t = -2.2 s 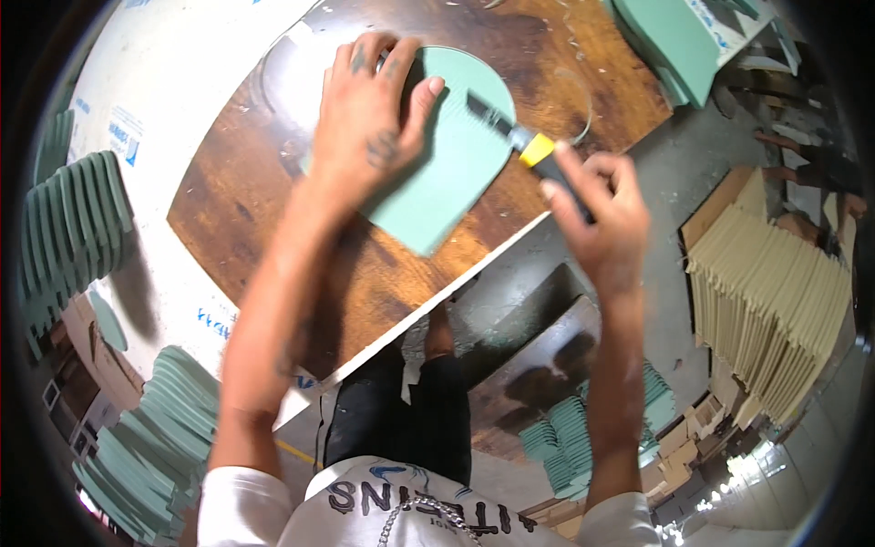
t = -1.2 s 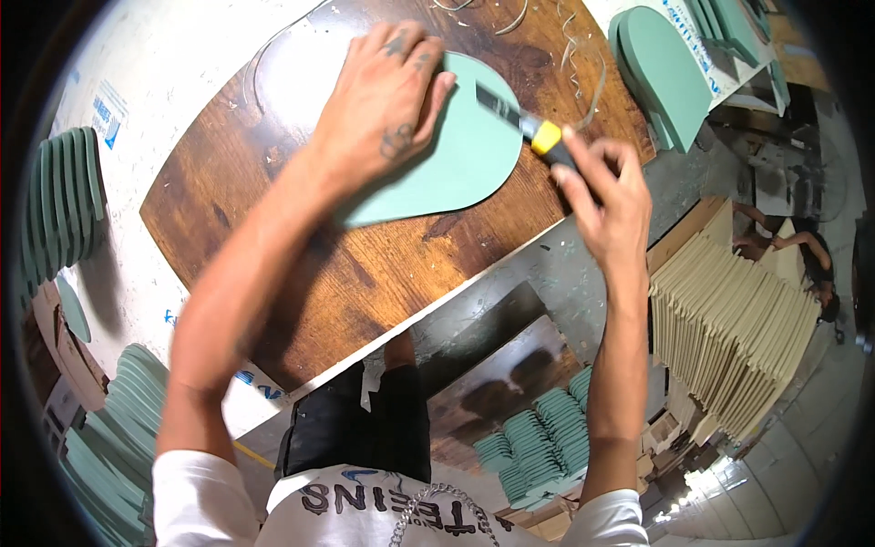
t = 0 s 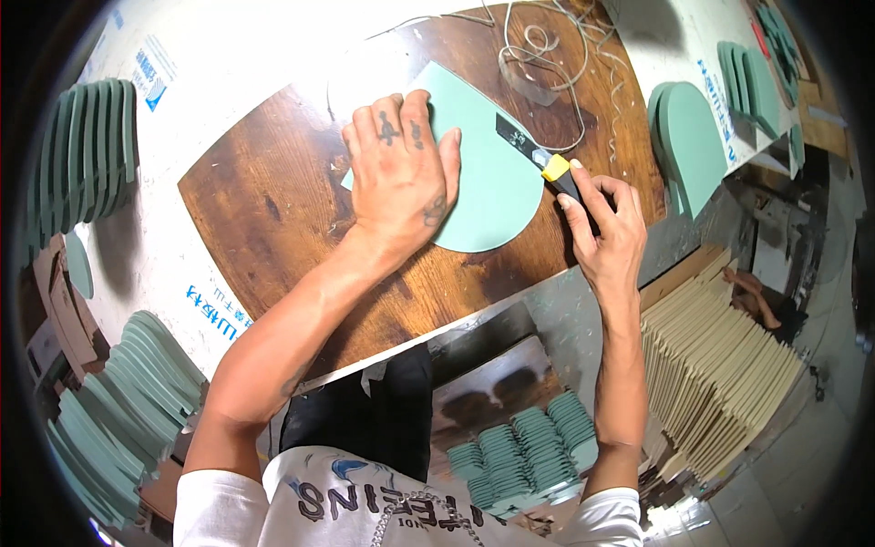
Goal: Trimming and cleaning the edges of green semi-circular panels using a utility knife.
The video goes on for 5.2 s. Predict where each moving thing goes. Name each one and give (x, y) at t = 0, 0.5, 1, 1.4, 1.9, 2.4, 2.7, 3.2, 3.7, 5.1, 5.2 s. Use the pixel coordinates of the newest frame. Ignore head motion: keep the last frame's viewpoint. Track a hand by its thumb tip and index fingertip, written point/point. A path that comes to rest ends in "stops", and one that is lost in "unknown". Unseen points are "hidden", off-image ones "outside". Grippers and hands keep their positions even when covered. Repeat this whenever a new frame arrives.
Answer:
green arch-shaped panel: (451, 164) (443, 167) (438, 172) (476, 250) (479, 265) (479, 258) (472, 253) (480, 256) (486, 273) (443, 271) (439, 270)
yellow and black utility knife: (556, 170) (480, 97) (605, 185) (538, 348) (583, 314) (495, 385) (495, 378) (601, 347) (497, 328) (519, 300) (522, 315)
left hand: (452, 131)/(421, 91) (439, 145)/(410, 117) (483, 178)/(486, 115) (503, 233)/(544, 193) (510, 229)/(552, 211) (523, 223)/(536, 183) (524, 220)/(528, 173) (519, 208)/(527, 173) (531, 254)/(555, 215) (484, 210)/(476, 184) (479, 207)/(471, 181)
right hand: (562, 200)/(572, 165) (504, 128)/(498, 86) (598, 206)/(586, 184) (548, 341)/(554, 313) (558, 266)/(563, 241) (453, 348)/(463, 345) (465, 331)/(469, 309) (570, 293)/(568, 264) (533, 308)/(541, 285) (507, 311)/(531, 292) (494, 310)/(515, 293)

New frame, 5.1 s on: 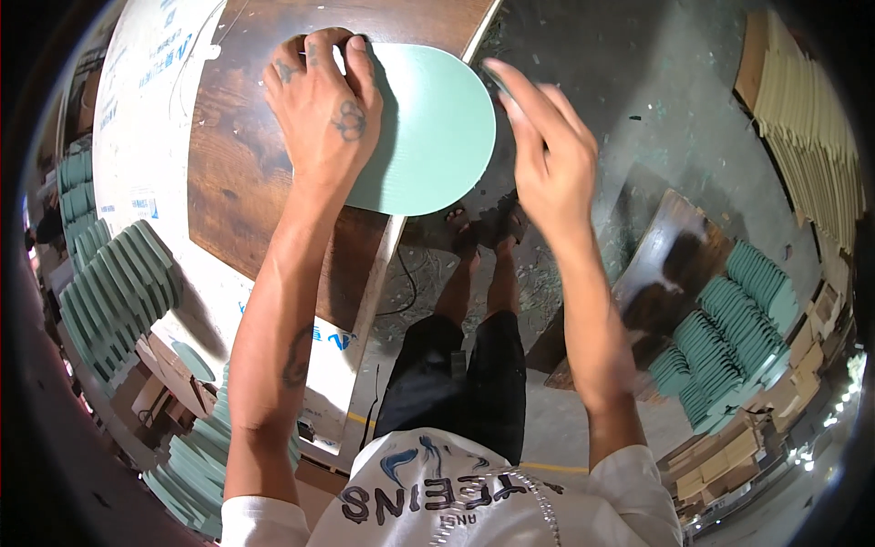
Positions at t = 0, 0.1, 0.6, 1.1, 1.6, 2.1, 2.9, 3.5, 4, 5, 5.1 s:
green arch-shaped panel: (403, 130) (398, 131) (402, 124) (397, 122) (420, 154) stops
yellow and black utility knife: (503, 90) (523, 104) (619, 186) (524, 196) (536, 102) (505, 79) (524, 220) (528, 315) (454, 232) (568, 130) (586, 48)
left hand: (361, 46)/(345, 40) (354, 49)/(338, 43) (364, 51)/(338, 31) (372, 80)/(287, 58) (431, 81)/(423, 51) (431, 78)/(414, 51) (425, 74)/(414, 55) (428, 73)/(418, 57) (427, 70)/(415, 59) (426, 82)/(418, 62) (411, 72)/(415, 54)
right hand: (518, 119)/(491, 64) (501, 129)/(473, 80) (528, 117)/(473, 73) (536, 149)/(542, 110) (537, 120)/(529, 79) (513, 92)/(500, 58) (483, 223)/(461, 186) (453, 278)/(418, 246) (446, 252)/(452, 226) (520, 111)/(538, 96) (561, 28)/(572, 19)

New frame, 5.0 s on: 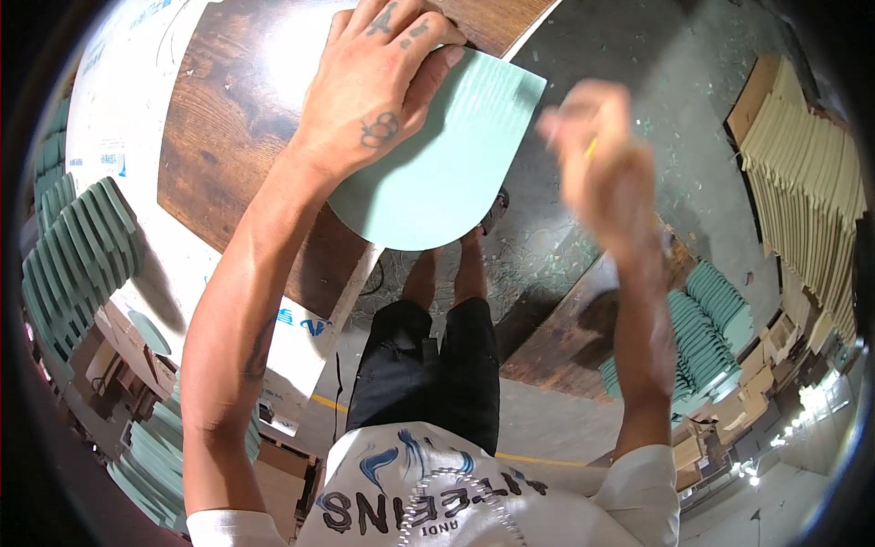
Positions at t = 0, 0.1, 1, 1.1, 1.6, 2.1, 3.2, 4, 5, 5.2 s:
green arch-shaped panel: (435, 145) (436, 145) (426, 139) (424, 137) (475, 214) (474, 264) (341, 43) (364, 76) stops
yellow and black utility knife: (591, 148) (621, 71) (509, 226) (526, 201) (569, 280) (585, 327) (479, 438) (463, 181) (497, 203) (498, 202)
left hand: (456, 67)/(452, 43) (445, 53)/(454, 34) (437, 52)/(443, 38) (443, 55)/(432, 22) (392, 127)/(413, 142) (366, 217)/(371, 174) outside outside outside outside
right hand: (546, 118)/(568, 107) (604, 46)/(615, 40) (512, 180)/(525, 146) (508, 135)/(493, 125) (559, 221)/(548, 229) (580, 274)/(564, 256) (473, 427)/(481, 374) (471, 229)/(481, 164) (502, 244)/(513, 193) (502, 244)/(516, 190)

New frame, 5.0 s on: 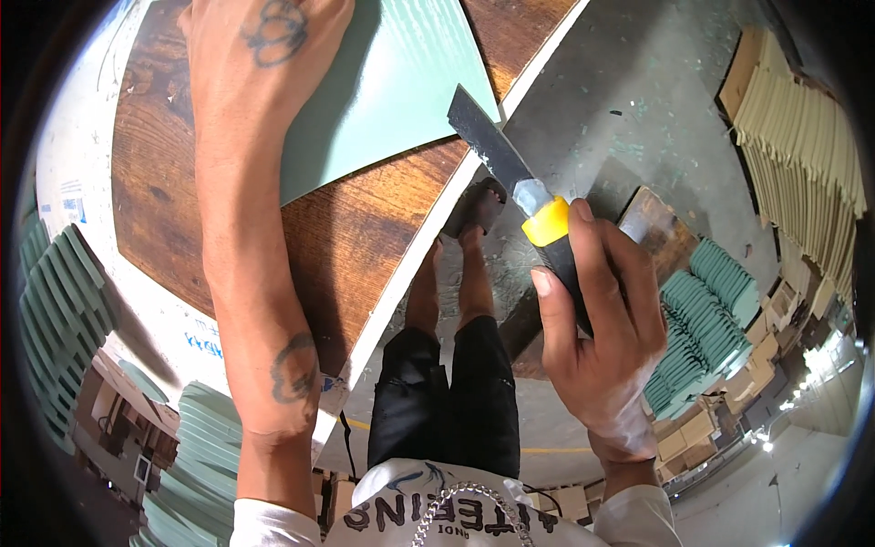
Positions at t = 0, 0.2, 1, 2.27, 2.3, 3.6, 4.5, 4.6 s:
green arch-shaped panel: (358, 68) (357, 69) (361, 76) (371, 79) (376, 80) (367, 79) (353, 84) (352, 85)
yellow and black utility knife: (545, 223) (547, 221) (563, 214) (551, 195) (554, 195) (563, 74) (528, 154) (525, 148)
right hand: (552, 273)/(569, 211) (553, 272)/(572, 207) (556, 260)/(584, 190) (571, 242)/(576, 176) (572, 240)/(576, 174) (577, 133)/(570, 69) (559, 205)/(547, 125) (560, 196)/(546, 118)

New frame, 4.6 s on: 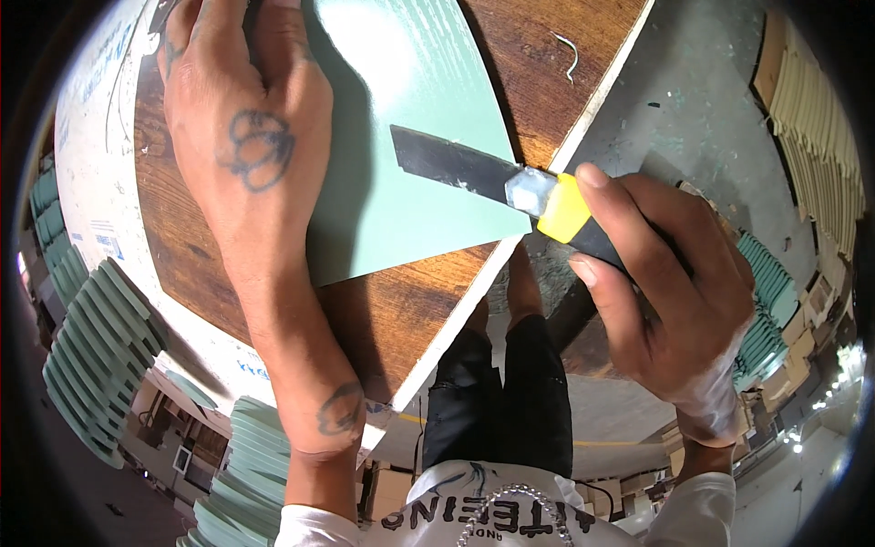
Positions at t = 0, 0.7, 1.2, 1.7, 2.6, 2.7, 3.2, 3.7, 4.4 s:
green arch-shaped panel: (376, 130) (377, 132) (382, 131) (373, 118) (350, 125) (350, 125) (350, 125) (434, 147) (295, 285)
yellow and black utility knife: (563, 209) (562, 181) (569, 199) (552, 36) (606, 382) (609, 388) (637, 354) (594, 262) (389, 442)
left hand: (292, 28)/outside (294, 25)/outside (298, 18)/outside (305, 6)/outside (613, 389)/(609, 352) (609, 391)/(605, 355) (213, 277)/(234, 213) (532, 202)/(434, 71) (191, 329)/(203, 273)
right hand: (597, 256)/(585, 182) (599, 237)/(577, 157) (600, 241)/(578, 165) (583, 98)/(561, 20) (578, 383)/(640, 358) (584, 387)/(643, 365) (612, 380)/(653, 339) (586, 235)/(559, 226) (343, 479)/(297, 401)

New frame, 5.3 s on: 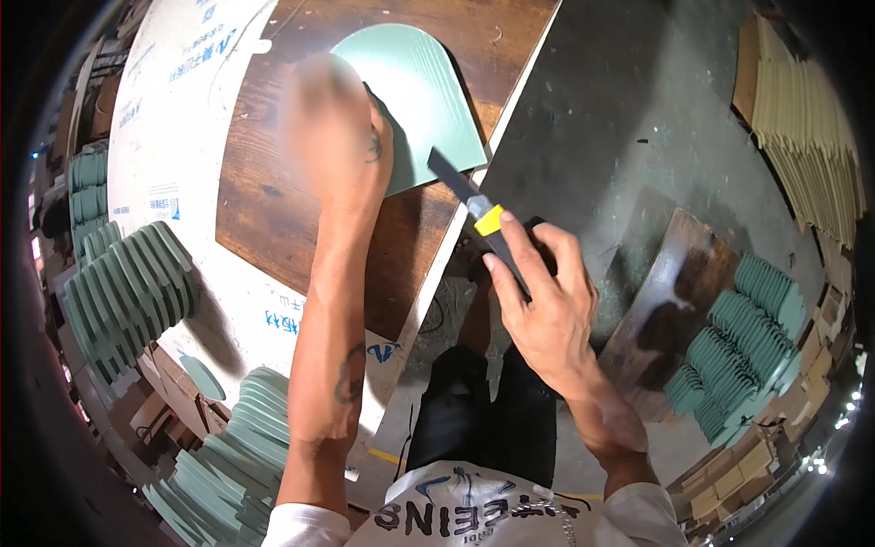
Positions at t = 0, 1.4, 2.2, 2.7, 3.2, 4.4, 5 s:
yellow and black utility knife: (489, 222) (516, 163) (510, 149) (499, 205) (497, 131) (486, 62) (508, 84)
left hand: (367, 91)/(330, 65) (373, 97)/(340, 69) (377, 93)/(355, 57) (370, 89)/(354, 55) (365, 92)/(351, 53) (369, 97)/(347, 58) (362, 63)/(326, 49)
right hand: (495, 263)/(502, 222) (530, 213)/(536, 154) (522, 197)/(534, 140) (505, 249)/(519, 195) (510, 177)/(520, 123) (506, 88)/(510, 50) (529, 115)/(530, 75)

